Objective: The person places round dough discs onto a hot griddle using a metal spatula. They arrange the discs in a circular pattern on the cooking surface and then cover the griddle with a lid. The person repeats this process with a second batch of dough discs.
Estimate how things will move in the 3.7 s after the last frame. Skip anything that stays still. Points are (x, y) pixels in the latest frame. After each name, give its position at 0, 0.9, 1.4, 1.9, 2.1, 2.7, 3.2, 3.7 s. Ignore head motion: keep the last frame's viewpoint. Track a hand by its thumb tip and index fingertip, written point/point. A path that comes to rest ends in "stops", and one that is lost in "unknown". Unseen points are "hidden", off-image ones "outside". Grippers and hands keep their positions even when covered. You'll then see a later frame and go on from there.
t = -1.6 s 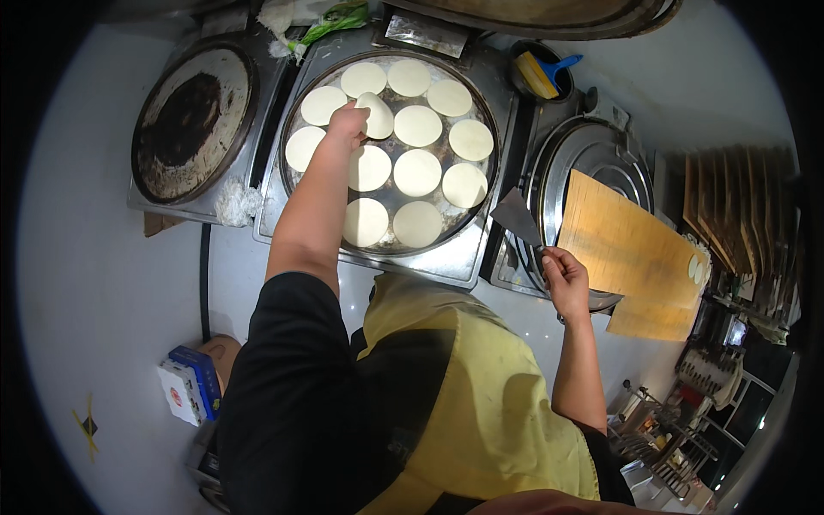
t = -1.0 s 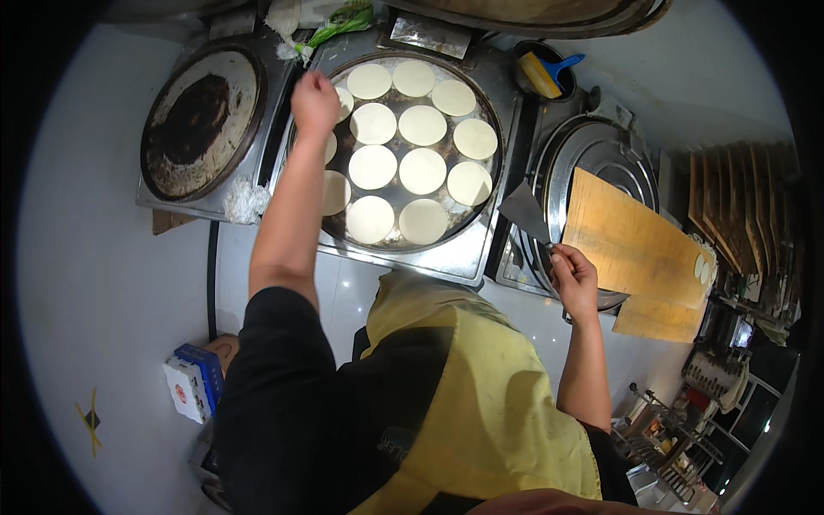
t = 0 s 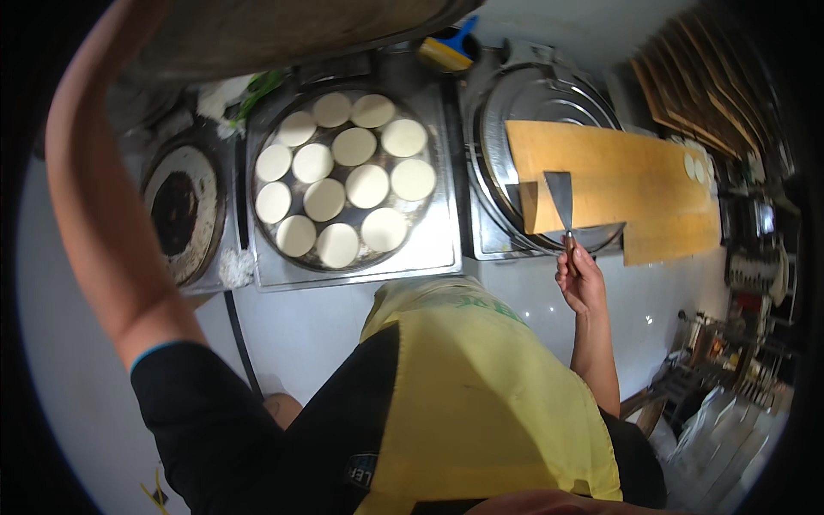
metal spatula: (563, 209) (630, 253) (637, 279) (659, 250) (662, 238) (501, 253) (526, 241) (514, 243)
long wooden board: (615, 178) (615, 178) (615, 184) (621, 179) (582, 174) (426, 195) (412, 204) (403, 190)
round steel griddle lid with red cord: (296, 31) (343, 172) (345, 117) stops
round white dough disc: (690, 166) (690, 166) (690, 166) (690, 166) (690, 166) (690, 166) (690, 166) (473, 221)
left hand: (185, 1)/outside (362, 326)/(347, 304) (524, 218)/(510, 229) (547, 215)/(542, 227) (485, 233)/(483, 237) (215, 276)/(216, 279) (369, 254)/(357, 221) (438, 199)/(457, 206)
right hand: (578, 249)/(566, 242) (612, 261)/(607, 270) (616, 287)/(610, 294) (643, 244)/(636, 251) (646, 228)/(639, 231) (486, 278)/(482, 280) (532, 262)/(523, 264) (540, 253)/(529, 251)

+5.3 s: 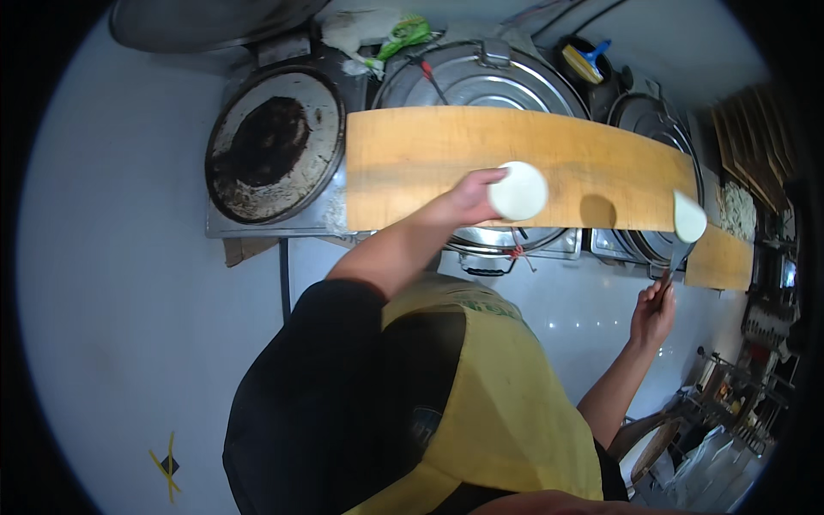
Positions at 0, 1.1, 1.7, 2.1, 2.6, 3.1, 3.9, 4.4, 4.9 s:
metal spatula: (677, 255) (519, 261) (352, 191) (327, 191) (381, 254) (395, 259) (524, 323) (609, 241) (705, 306)
long wooden board: (525, 157) (525, 157) (525, 157) (525, 157) (525, 157) (525, 157) (516, 169) (527, 181) (653, 226)
round white dough disc: (518, 191) (321, 150) (318, 148) (318, 148) (318, 148) (318, 148) (318, 148) hidden hidden
round white dough disc: (689, 218) (562, 222) (336, 159) (305, 142) (328, 110) (335, 113) (318, 115) (318, 115) hidden
left hand: (506, 171)/(526, 174) (326, 144)/(338, 143) (316, 135)/(352, 147) (305, 135)/(323, 127) (329, 110)/(342, 101) (332, 104)/(342, 99) (371, 191)/(382, 191) (314, 251)/(321, 245) (464, 201)/(462, 199)
right hand: (674, 287)/(667, 271) (511, 317)/(508, 294) (361, 223)/(368, 215) (346, 225)/(352, 218) (387, 297)/(392, 292) (398, 305)/(402, 300) (483, 317)/(472, 331) (587, 236)/(575, 236) (684, 292)/(677, 296)

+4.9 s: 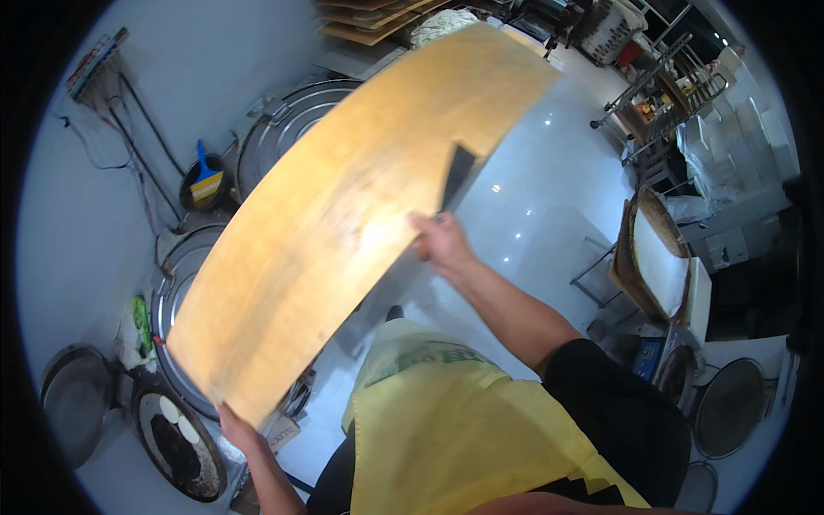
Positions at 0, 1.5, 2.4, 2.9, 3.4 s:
metal spatula: (455, 178) (545, 76) (535, 56) (558, 74) (560, 56)
long wooden board: (354, 200) (478, 85) (525, 54) (520, 31) (520, 31)
left hand: (220, 406)/(229, 396) (505, 135)/(506, 148) (502, 113)/(505, 112) (511, 82)/(512, 92) outside
right hand: (411, 215)/(416, 223) (538, 85)/(536, 91) (534, 66)/(535, 71) (558, 81)/(560, 88) (562, 64)/(563, 69)

